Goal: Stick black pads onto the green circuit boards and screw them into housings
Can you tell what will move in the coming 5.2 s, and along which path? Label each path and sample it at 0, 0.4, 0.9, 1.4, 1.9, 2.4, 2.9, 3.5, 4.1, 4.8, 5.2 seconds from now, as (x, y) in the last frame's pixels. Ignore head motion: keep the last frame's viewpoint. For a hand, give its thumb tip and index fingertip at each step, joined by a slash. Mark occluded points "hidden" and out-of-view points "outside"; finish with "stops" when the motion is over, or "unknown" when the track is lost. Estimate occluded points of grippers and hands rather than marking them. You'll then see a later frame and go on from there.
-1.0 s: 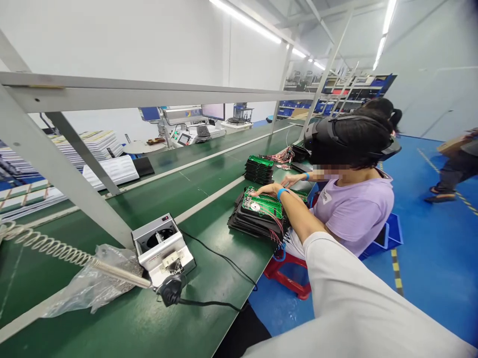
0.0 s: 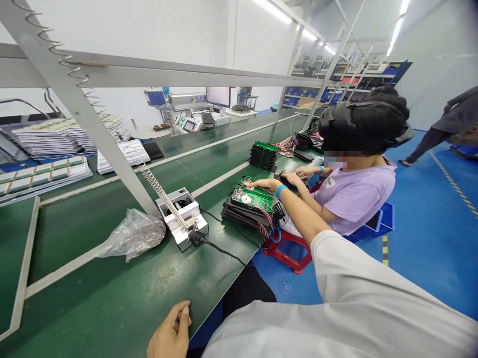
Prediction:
green circuit board in black housing: (252, 200) (252, 200) (252, 200) (252, 200) (253, 199) (254, 203) (267, 202) (207, 292) (211, 278) stops
left hand: (184, 308)/(189, 306) (184, 313)/(185, 311) (184, 315)/(184, 311) (183, 306)/(185, 307) (180, 305)/(182, 304) (181, 306)/(185, 305) (183, 307)/(188, 305) (195, 272)/(189, 263) (201, 260)/(195, 253) stops
right hand: (244, 182)/(249, 189) (252, 191)/(251, 184) (251, 201)/(242, 179) (249, 202)/(241, 180) (248, 202)/(242, 189) (247, 204)/(248, 196) (260, 199)/(259, 190) (202, 288)/(204, 262) (263, 271)/(254, 271) (305, 232)/(298, 240) (300, 256)/(295, 265)

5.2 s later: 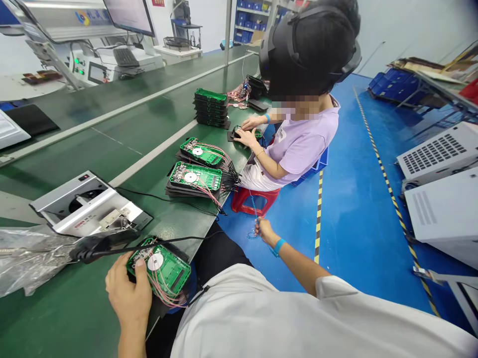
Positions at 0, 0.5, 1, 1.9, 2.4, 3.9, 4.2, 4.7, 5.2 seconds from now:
green circuit board in black housing: (161, 268) (160, 267) (156, 269) (161, 274) (164, 271) (171, 276) stops
black electric screwdriver: (101, 246) (101, 246) (101, 246) (101, 246) (101, 246) (101, 246) (101, 246) (101, 246) (104, 216)
left hand: (140, 261)/(133, 251) (144, 259)/(133, 249) (129, 290)/(111, 278) outside (128, 286)/(106, 278) (139, 265)/(134, 263) stops
right hand: (255, 213)/(252, 221) (231, 240)/(231, 236) (220, 298)/(218, 297) (165, 287)/(161, 278) (157, 271)/(153, 246) (146, 260)/(141, 251) (148, 259)/(140, 250) (147, 259)/(148, 248) (68, 231)/(93, 218)

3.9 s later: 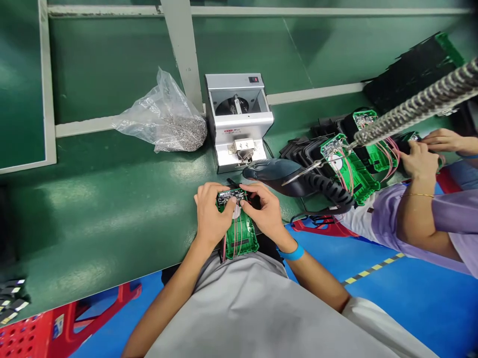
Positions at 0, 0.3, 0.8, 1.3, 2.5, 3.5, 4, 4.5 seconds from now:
black electric screwdriver: (278, 175) (278, 175) (278, 175) (365, 160) (326, 173) (311, 174) (304, 174) (422, 91)
right hand: (241, 200)/(239, 187) (242, 200)/(239, 186) (244, 201)/(245, 190) (303, 142)/(310, 142) (260, 171)/(275, 170) unknown

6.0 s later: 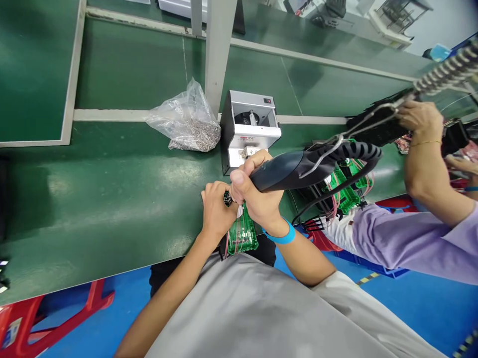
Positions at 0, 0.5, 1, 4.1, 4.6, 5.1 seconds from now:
green circuit board in black housing: (357, 174) (357, 174) (357, 174) hidden (454, 303) (238, 219)
black electric screwdriver: hidden (274, 175) (308, 180) (296, 178) stops
left hand: (236, 195)/(233, 193) (234, 197)/(233, 194) (224, 217)/(211, 194) unknown

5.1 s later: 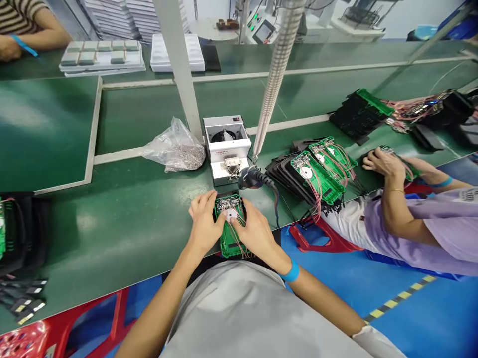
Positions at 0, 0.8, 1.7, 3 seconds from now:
black electric screwdriver: (252, 178) (252, 178) (252, 178) (272, 122)
left hand: (223, 211)/(219, 193) (218, 211)/(223, 200) (228, 202)/(226, 199) (228, 201)/(227, 198)
right hand: (234, 217)/(239, 199) (236, 206)/(233, 196) (236, 205)/(233, 196) (227, 132)/(237, 133)

